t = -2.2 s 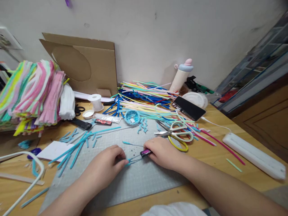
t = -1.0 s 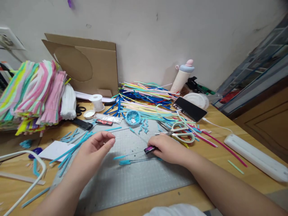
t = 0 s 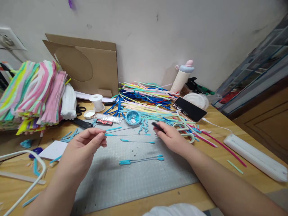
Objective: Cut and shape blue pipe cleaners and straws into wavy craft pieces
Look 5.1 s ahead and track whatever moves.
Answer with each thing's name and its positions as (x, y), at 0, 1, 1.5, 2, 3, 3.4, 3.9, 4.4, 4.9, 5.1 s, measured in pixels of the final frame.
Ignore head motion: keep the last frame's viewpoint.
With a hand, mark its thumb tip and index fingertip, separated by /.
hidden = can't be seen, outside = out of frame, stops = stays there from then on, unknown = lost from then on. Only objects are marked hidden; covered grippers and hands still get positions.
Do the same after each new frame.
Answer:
black and purple lighter: (157, 126) (168, 121) (152, 145) (152, 150) (152, 151) (156, 143) (154, 144) (151, 149) (152, 153) (151, 154)
blue-tipped pipe cleaner wire: (128, 135) (128, 135) (134, 148) (136, 151) (136, 151) (137, 142) stops
blue-tipped pipe cleaner wire: (141, 159) (141, 159) (141, 159) (141, 159) (141, 159) (141, 159) (141, 159) (138, 155) (136, 152) (135, 153)
left hand: (104, 134)/(104, 133) (115, 140)/(113, 142) (127, 150)/(126, 154) (130, 154)/(128, 157) (130, 153)/(128, 156) (124, 144)/(123, 144) (121, 162)/(123, 162) (125, 152)/(124, 155) (128, 154)/(126, 157) (129, 153)/(127, 157)
right hand: (155, 133)/(153, 134) (162, 123)/(159, 122) (145, 151)/(151, 146) (149, 155)/(152, 152) (148, 155)/(153, 151) (150, 147)/(156, 142) (147, 149)/(153, 145) (143, 157)/(151, 148) (146, 159)/(152, 152) (147, 158)/(152, 154)

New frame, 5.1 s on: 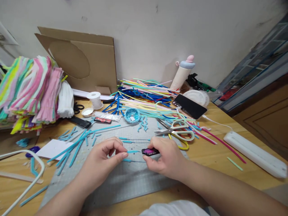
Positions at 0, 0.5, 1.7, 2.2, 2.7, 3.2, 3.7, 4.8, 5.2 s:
black and purple lighter: (150, 152) (149, 152) (156, 144) (152, 146) (150, 150) stops
blue-tipped pipe cleaner wire: (134, 152) (133, 151) (137, 148) (140, 148) stops
blue-tipped pipe cleaner wire: (140, 161) (140, 161) (140, 161) (141, 162) (135, 152) stops
left hand: (127, 152)/(125, 155) (127, 152)/(125, 156) (121, 146)/(120, 145) (120, 159)/(123, 162) (128, 152)/(125, 151) (129, 148)/(126, 149) (128, 148)/(124, 150) stops
right hand: (146, 157)/(151, 152) (145, 158)/(151, 152) (149, 148)/(155, 143) (144, 154)/(152, 146) (143, 159)/(150, 150) (142, 159)/(150, 151) (143, 158)/(150, 152) stops

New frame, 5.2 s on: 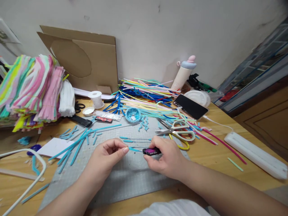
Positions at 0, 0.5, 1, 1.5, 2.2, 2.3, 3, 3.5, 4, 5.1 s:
black and purple lighter: (151, 151) (157, 143) (168, 123) (165, 134) (156, 141) (155, 141) (150, 148) (162, 135) (160, 142) (155, 121)
blue-tipped pipe cleaner wire: (140, 142) (140, 142) (140, 142) (140, 142) (142, 144) (141, 145) (139, 151) (136, 146) (141, 148) (135, 154)
blue-tipped pipe cleaner wire: (137, 139) (137, 139) (137, 139) (137, 139) (139, 140) (138, 139) (138, 148) (135, 144) (139, 145) (134, 150)
blue-tipped pipe cleaner wire: (141, 147) (141, 147) (141, 147) (141, 147) (142, 146) (142, 146) (139, 152) (136, 147) (141, 149) (136, 157)
blue-tipped pipe cleaner wire: (136, 151) (141, 153) (143, 154) (145, 151) (142, 148) (141, 148) (138, 151) (134, 145) (139, 146) (136, 155)
left hand: (130, 148)/(126, 151) (129, 149)/(127, 149) (120, 152)/(121, 155) (130, 153)/(131, 148) (127, 149)/(127, 139) (129, 148)/(130, 138) (132, 146)/(131, 149) (126, 144)/(125, 147) (128, 146)/(127, 149) (126, 143)/(122, 148)
right hand: (146, 157)/(152, 151) (149, 148)/(155, 144) (160, 124)/(166, 123) (162, 138)/(165, 141) (152, 146)/(152, 140) (151, 146)/(150, 138) (149, 149)/(147, 149) (152, 138)/(153, 140) (151, 145)/(156, 148) (156, 125)/(152, 119)

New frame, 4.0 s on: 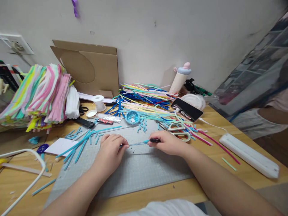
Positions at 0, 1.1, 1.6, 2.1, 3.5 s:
black and purple lighter: (155, 140) (152, 123) stops
blue-tipped pipe cleaner wire: (136, 143) (132, 149) hidden hidden hidden
blue-tipped pipe cleaner wire: (136, 143) (132, 147) hidden hidden hidden
blue-tipped pipe cleaner wire: (136, 144) (132, 151) hidden hidden hidden
blue-tipped pipe cleaner wire: (136, 145) (133, 152) hidden hidden hidden
left hand: (127, 145)/(127, 148) (126, 142)/(121, 147) (119, 139)/(120, 139) (102, 128)/(101, 124) (112, 133)/(112, 131)
right hand: (148, 145)/(153, 148) (154, 126)/(150, 121) (142, 149)/(142, 148) (150, 134)/(151, 134) (151, 133)/(151, 128)

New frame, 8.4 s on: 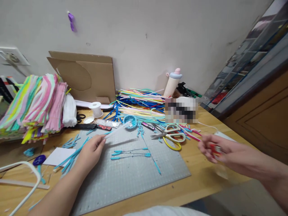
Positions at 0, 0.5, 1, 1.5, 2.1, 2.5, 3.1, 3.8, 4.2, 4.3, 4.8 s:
black and purple lighter: (148, 126) (148, 126) (148, 126) (148, 126) (148, 126) (148, 126) (148, 126) (147, 125) (130, 111) (124, 107) (116, 110)
translucent hot glue stick: (118, 130) (119, 131) (119, 130) (119, 131) (120, 131) (120, 132) (120, 132) (122, 135) (124, 140) stops
clear lighter with red top: (218, 157) (173, 145) (172, 140) (171, 129) (189, 148) (182, 145) (173, 133) hidden hidden hidden hidden
left hand: (107, 141)/(109, 139) (107, 141)/(109, 139) (107, 141)/(109, 139) (107, 141)/(110, 140) (107, 141)/(110, 140) (107, 142)/(109, 140) (107, 142)/(109, 140) (108, 144)/(111, 141) (110, 146)/(114, 145) stops
right hand: (209, 152)/(195, 138) (171, 135)/(168, 122) (169, 134)/(167, 122) (169, 127)/(167, 115) (180, 146)/(177, 145) (177, 141)/(172, 142) (173, 137)/(168, 131) (151, 128)/(151, 126) (134, 113)/(135, 111) (124, 113)/(126, 110) (103, 125)/(106, 122)

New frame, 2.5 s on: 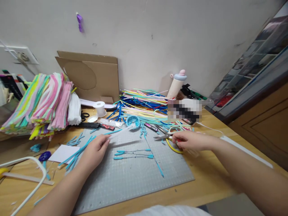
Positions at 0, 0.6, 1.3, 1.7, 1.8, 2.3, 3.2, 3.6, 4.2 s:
black and purple lighter: (151, 127) (151, 127) (150, 125) (133, 111) (127, 107) (120, 109) (107, 112) stops
translucent hot glue stick: (122, 131) (122, 131) (125, 134) (127, 139) (127, 140) (127, 140) (127, 141) (123, 132) (146, 137)
clear lighter with red top: (185, 147) (176, 134) hidden hidden hidden hidden hidden hidden hidden
red and black lighter: (108, 127) (108, 127) (108, 127) (108, 127) (108, 127) (107, 127) (108, 116) stops
left hand: (110, 141)/(112, 139) (110, 141)/(112, 138) (111, 142)/(113, 140) (112, 145)/(116, 144) (112, 145)/(116, 145) (112, 145)/(117, 145) (112, 145)/(116, 146) (108, 142)/(112, 140) (138, 156)/(140, 159)
right hand: (180, 143)/(175, 143) (176, 138)/(171, 132) (154, 128)/(153, 126) (137, 113)/(138, 111) (127, 112)/(129, 110) (106, 123)/(108, 121) (107, 109)/(108, 106) (145, 112)/(138, 112) (144, 136)/(141, 137)

